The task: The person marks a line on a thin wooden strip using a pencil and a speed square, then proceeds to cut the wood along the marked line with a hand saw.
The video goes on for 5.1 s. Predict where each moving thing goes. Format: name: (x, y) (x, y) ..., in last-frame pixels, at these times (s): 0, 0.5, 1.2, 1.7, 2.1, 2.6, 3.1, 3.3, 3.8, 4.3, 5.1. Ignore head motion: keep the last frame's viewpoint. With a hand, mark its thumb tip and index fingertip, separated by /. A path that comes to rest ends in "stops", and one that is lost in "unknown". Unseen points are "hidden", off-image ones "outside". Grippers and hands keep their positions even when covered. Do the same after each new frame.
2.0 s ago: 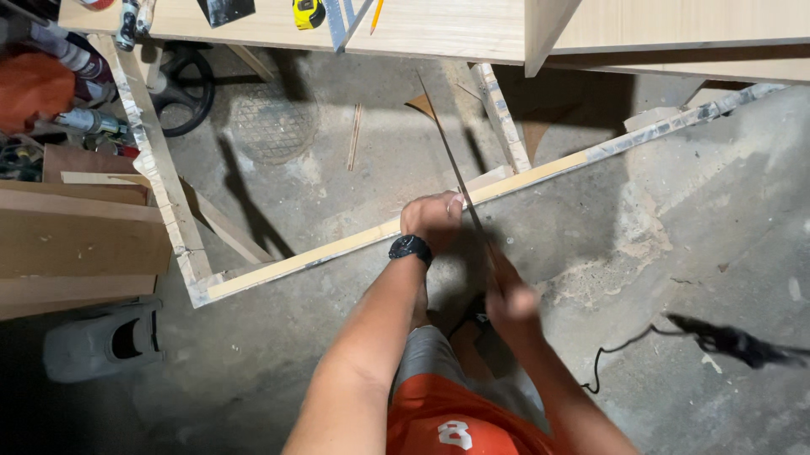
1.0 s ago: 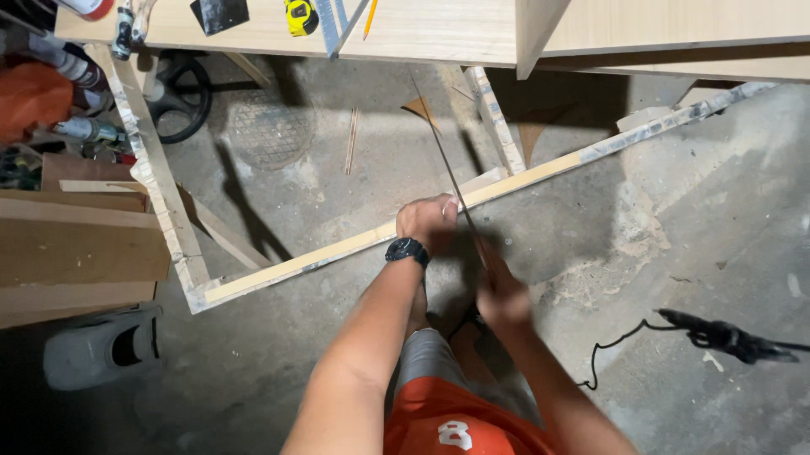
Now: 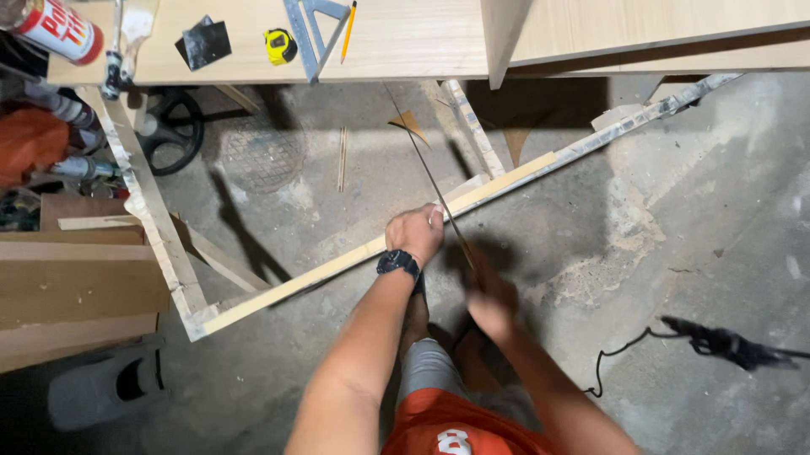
hand saw with wooden handle: (451, 217) (456, 232) (460, 236) (461, 239) (457, 239) (460, 238) (466, 242) (474, 253) (470, 248) (463, 239) (478, 262)
right hand: (472, 273)/(473, 246) (481, 291)/(481, 260) (492, 308)/(483, 276) (495, 317)/(491, 282) (488, 303)/(483, 276) (503, 322)/(499, 290) (510, 328)/(506, 301) (520, 338)/(512, 304) (510, 328)/(504, 299) (506, 319)/(500, 295) (520, 342)/(511, 307)

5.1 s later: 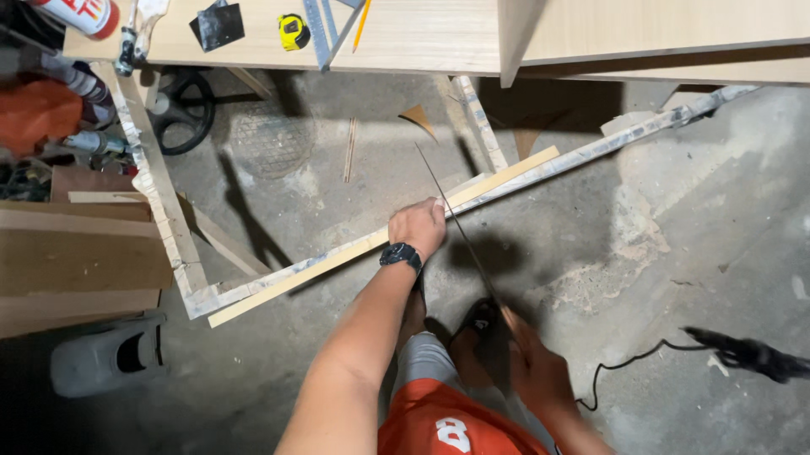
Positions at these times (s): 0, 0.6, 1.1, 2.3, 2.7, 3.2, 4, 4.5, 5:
hand saw with wooden handle: (476, 258) (466, 240) (462, 236) (463, 236) (456, 230) stops
right hand: (512, 340)/(506, 306) (502, 326)/(497, 296) (498, 319)/(492, 284) (489, 312)/(485, 304) (486, 297)/(482, 269) (492, 308)/(485, 286) (487, 303)/(484, 294) (488, 301)/(485, 271) (482, 296)/(482, 292)

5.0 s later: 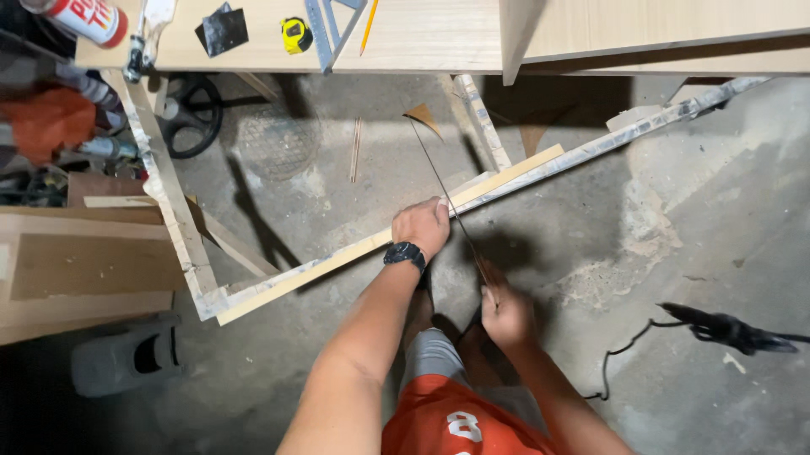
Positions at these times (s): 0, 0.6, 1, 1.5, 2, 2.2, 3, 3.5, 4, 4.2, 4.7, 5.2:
hand saw with wooden handle: (462, 227) (473, 246) (464, 236) (472, 251) (469, 253) (463, 236) (475, 261) (471, 251) (468, 259) (473, 267) (470, 255) (465, 240)
right hand: (488, 295)/(488, 290) (508, 330)/(500, 295) (493, 308)/(491, 285) (504, 336)/(501, 303) (504, 341)/(501, 301) (496, 318)/(495, 280) (510, 348)/(509, 312) (502, 343)/(501, 305) (501, 358)/(503, 321) (505, 363)/(507, 327) (496, 337)/(498, 302) (489, 326)/(491, 288)

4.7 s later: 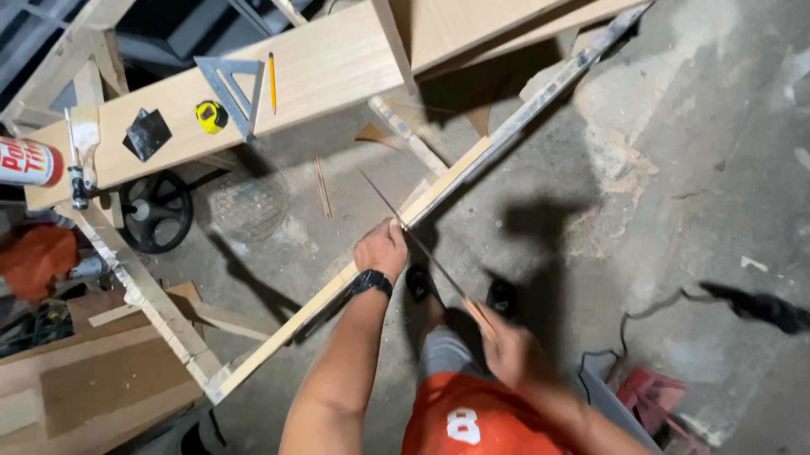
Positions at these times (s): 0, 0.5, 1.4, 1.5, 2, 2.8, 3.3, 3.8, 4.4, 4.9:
hand saw with wooden handle: (434, 262) (426, 250) (413, 241) (417, 242) (429, 259) (424, 252) (418, 242) (421, 250) (416, 242) (415, 244)
right hand: (483, 331)/(474, 297) (474, 322)/(464, 286) (464, 307)/(451, 274) (469, 314)/(456, 281) (478, 329)/(467, 293) (469, 321)/(461, 289) (460, 307)/(451, 277) (469, 315)/(460, 290) (461, 313)/(453, 282) (462, 312)/(451, 283)

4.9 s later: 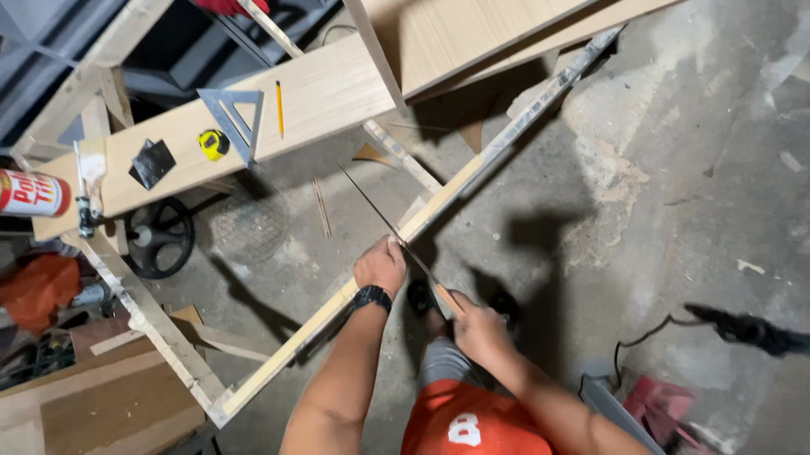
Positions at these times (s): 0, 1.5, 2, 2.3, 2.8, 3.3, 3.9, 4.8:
hand saw with wooden handle: (413, 254) (464, 242) (456, 221) (450, 207) (442, 221) (430, 256) (418, 269) (460, 237)
long thin wooden strip: (344, 293) (306, 324) (313, 345) (360, 324) (367, 329) (391, 323) (375, 314) (416, 264)
left hand: (392, 237)/(391, 248) (390, 255)/(391, 240) (400, 291)/(403, 270) (399, 282)/(369, 231) (300, 238)/(280, 219) (206, 293)/(219, 278) (243, 289)/(266, 278) (428, 253)/(405, 220)
right hand: (461, 320)/(450, 291) (502, 322)/(501, 295) (510, 307)/(503, 275) (504, 299)/(500, 273) (509, 309)/(503, 269) (488, 318)/(475, 274) (502, 360)/(491, 291) (529, 345)/(530, 279)

